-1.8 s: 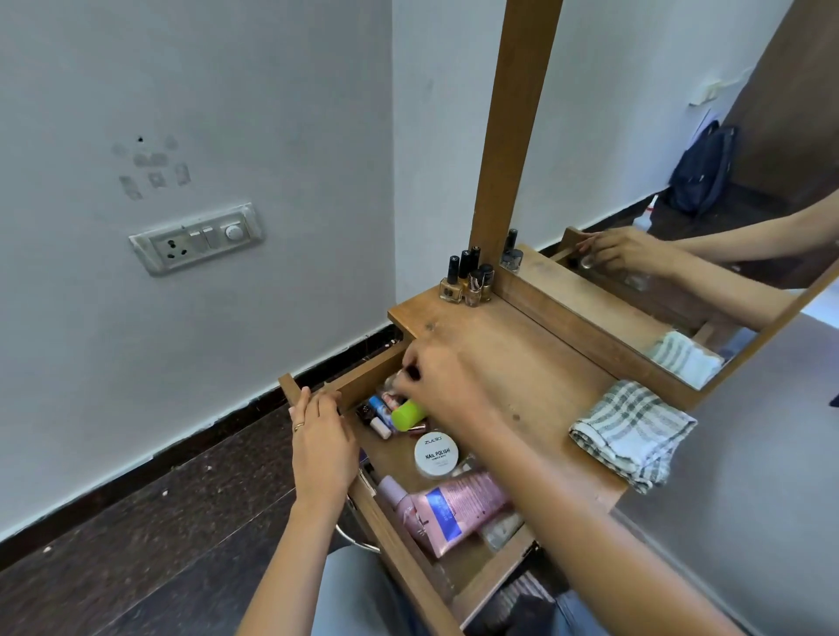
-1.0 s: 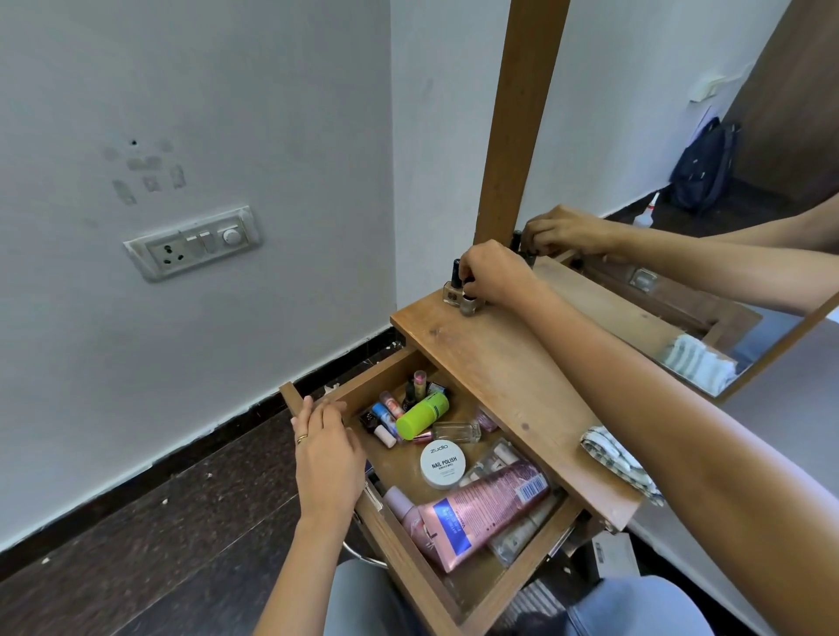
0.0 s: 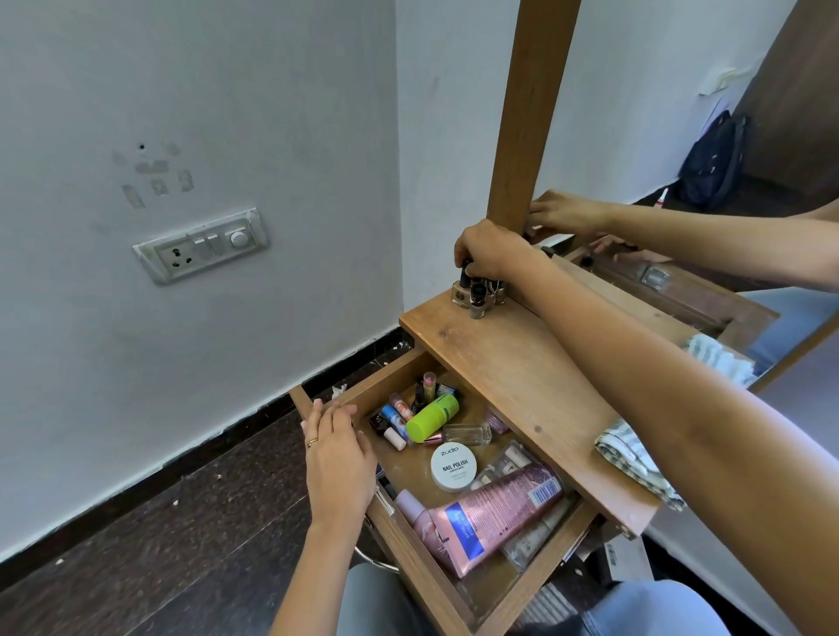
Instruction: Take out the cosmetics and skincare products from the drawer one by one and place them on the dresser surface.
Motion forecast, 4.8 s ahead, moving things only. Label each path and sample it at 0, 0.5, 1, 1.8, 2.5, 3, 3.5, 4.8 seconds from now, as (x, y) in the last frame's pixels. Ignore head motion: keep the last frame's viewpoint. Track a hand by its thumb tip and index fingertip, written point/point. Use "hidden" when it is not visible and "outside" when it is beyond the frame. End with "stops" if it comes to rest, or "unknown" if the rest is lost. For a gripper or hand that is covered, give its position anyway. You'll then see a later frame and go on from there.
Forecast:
dark nail polish with white cap: (388, 433) (388, 433) (388, 433) (404, 372) (450, 295) (455, 296) stops
dark red nail polish with black cap: (419, 397) (419, 397) (419, 397) (419, 397) (419, 397) (419, 397) hidden (440, 295)
right hand: (473, 263)/(460, 263) (473, 252)/(456, 240) (407, 427)/(402, 427) (414, 362)/(413, 358) (454, 271)/(444, 268) (462, 260)/(449, 256) (415, 414)/(401, 397) (435, 276)/(447, 271)

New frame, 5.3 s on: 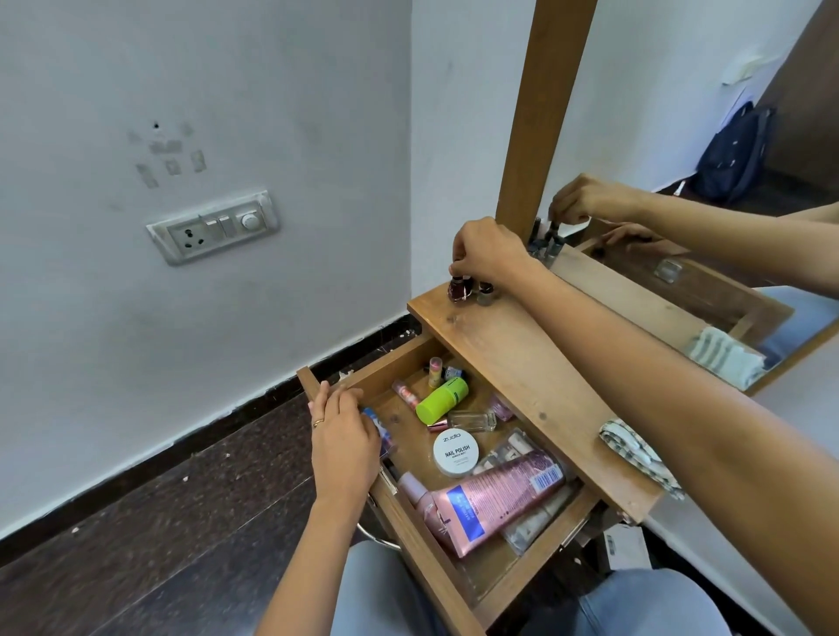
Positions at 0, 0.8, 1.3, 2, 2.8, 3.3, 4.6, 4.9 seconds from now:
lime green bottle: (442, 400) (442, 400) (426, 421) (457, 377) (538, 287) (536, 289) (531, 277) (531, 277)
yellow lip balm tube: (435, 372) (435, 372) (435, 372) (435, 372) (435, 372) (435, 372) (458, 299) (472, 298)
right hand: (456, 267)/(460, 260) (459, 271)/(456, 254) (439, 415)/(412, 384) (435, 367)/(440, 347) (520, 276)/(539, 259) (523, 278)/(547, 240) (472, 278)/(461, 276) (480, 269)/(466, 270)

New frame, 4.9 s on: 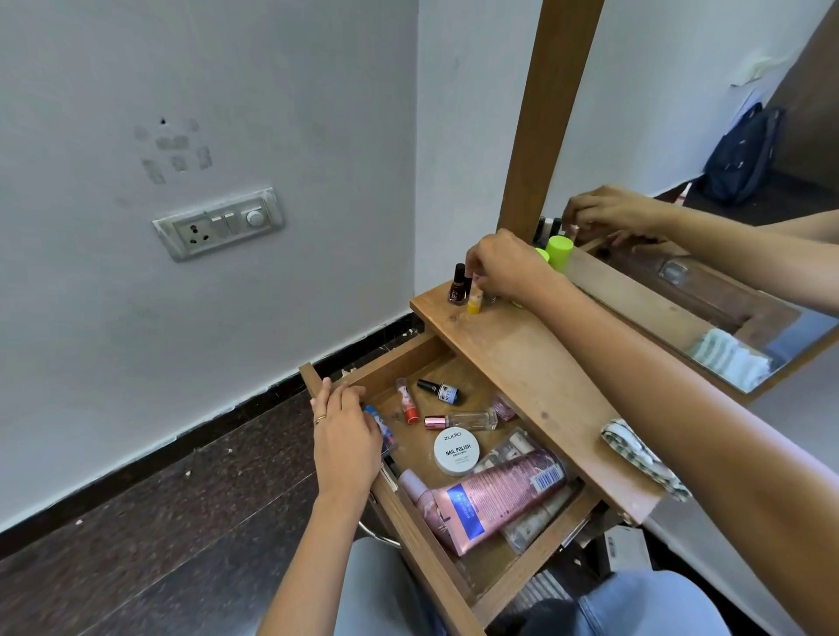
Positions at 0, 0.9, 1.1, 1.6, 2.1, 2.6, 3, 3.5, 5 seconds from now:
red-pink lip balm tube: (408, 401) (408, 401) (408, 401) (402, 389) (401, 382) (456, 299) stops
black nail polish with pale blue label: (440, 391) (440, 391) (440, 391) (440, 391) (440, 391) (440, 391) (440, 391) (440, 391) (501, 312)
right hand: (483, 268)/(469, 268) (484, 267)/(471, 268) (482, 268)/(470, 265) (406, 390)/(412, 386) (402, 395)/(403, 363) (450, 315)/(456, 309) (452, 310)/(459, 304) (456, 307)/(463, 307) (488, 323)/(496, 305)

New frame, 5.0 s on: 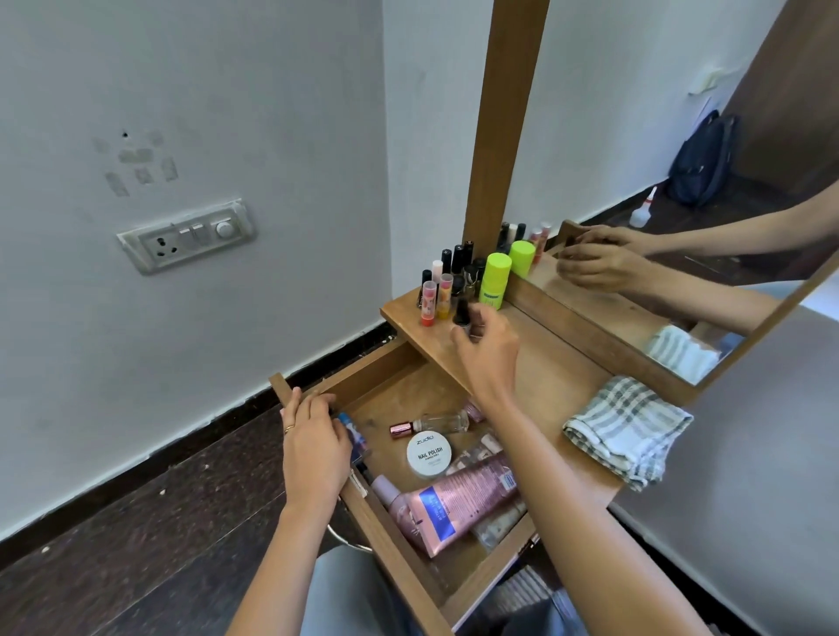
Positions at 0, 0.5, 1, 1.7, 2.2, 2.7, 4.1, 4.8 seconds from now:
black nail polish with pale blue label: (463, 316) (476, 302) stops
slim clear perfume bottle with pink cap: (430, 425) (430, 425) (430, 425) (396, 430) (407, 428) (407, 427) (387, 392) (407, 398)
left hand: (333, 418)/(332, 399) (332, 418)/(331, 398) (331, 416)/(331, 396) (333, 415)/(331, 395) (331, 419)/(331, 399) (354, 410)/(350, 384) (346, 420)/(345, 392) (347, 423)/(346, 397)
right hand: (454, 327)/(462, 310) (468, 315)/(477, 301) (451, 346)/(449, 340) (409, 423)/(406, 416) (446, 424)/(428, 416) (423, 425)/(405, 398) (385, 401)/(386, 382) (400, 402)/(407, 379)

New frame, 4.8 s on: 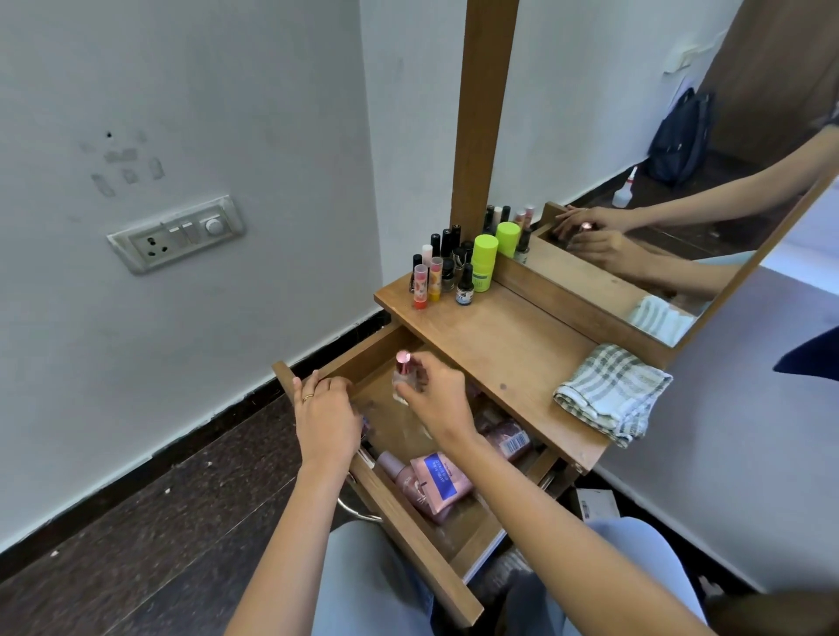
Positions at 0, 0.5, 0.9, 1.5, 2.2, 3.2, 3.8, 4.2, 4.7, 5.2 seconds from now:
slim clear perfume bottle with pink cap: (404, 378) (506, 282) (503, 275) stops
pink perfume bottle with pink cap: (469, 388) (469, 388) (469, 388) (469, 388) (469, 388) hidden hidden hidden (420, 367) (409, 369)
right hand: (398, 381)/(403, 359) (496, 281)/(507, 270) (495, 280)/(512, 265) (498, 288)/(516, 273) (438, 441)/(438, 412) (456, 399)/(460, 359) (454, 388)/(459, 356) (419, 368)/(425, 355) (431, 377)/(434, 325) (406, 390)/(386, 367)

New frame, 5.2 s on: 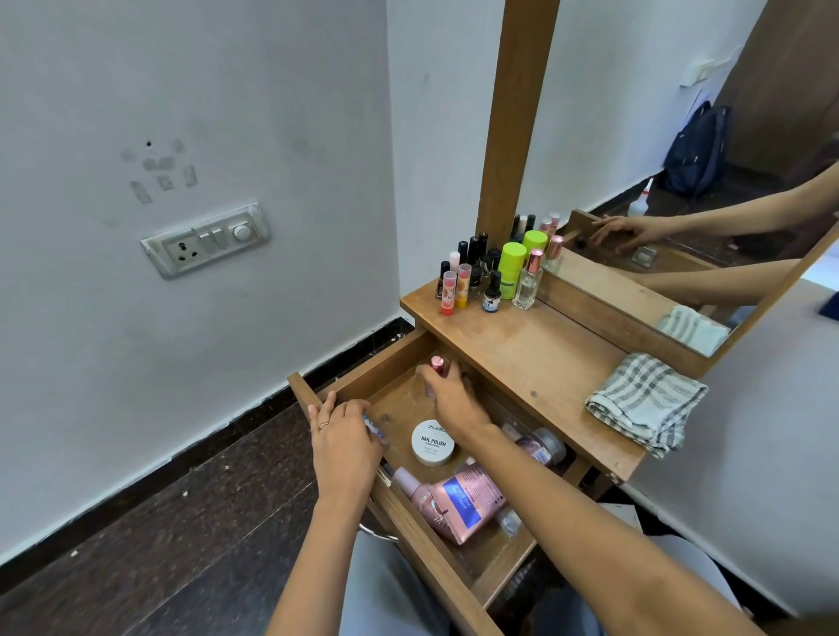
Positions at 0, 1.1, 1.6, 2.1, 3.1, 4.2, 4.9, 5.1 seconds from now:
pink perfume bottle with pink cap: (435, 375) (541, 300) (552, 294) stops
blue nail polish with dark cap: hidden hidden hidden hidden hidden (382, 422) (443, 331) (507, 298)
blue lip balm tube: (375, 431) (375, 431) (375, 431) (375, 431) (372, 423) (381, 406) (391, 421) (391, 421)
left hand: (373, 420)/(364, 392) (372, 428)/(368, 404) (371, 428)/(367, 406) (371, 421)/(365, 395) (354, 417)/(356, 389) stops
right hand: (432, 396)/(412, 373) (540, 306)/(552, 289) (552, 301)/(562, 282) (518, 328)/(524, 311) (381, 432)/(383, 418) (395, 421)/(396, 400) (439, 336)/(450, 329) (504, 297)/(513, 290)

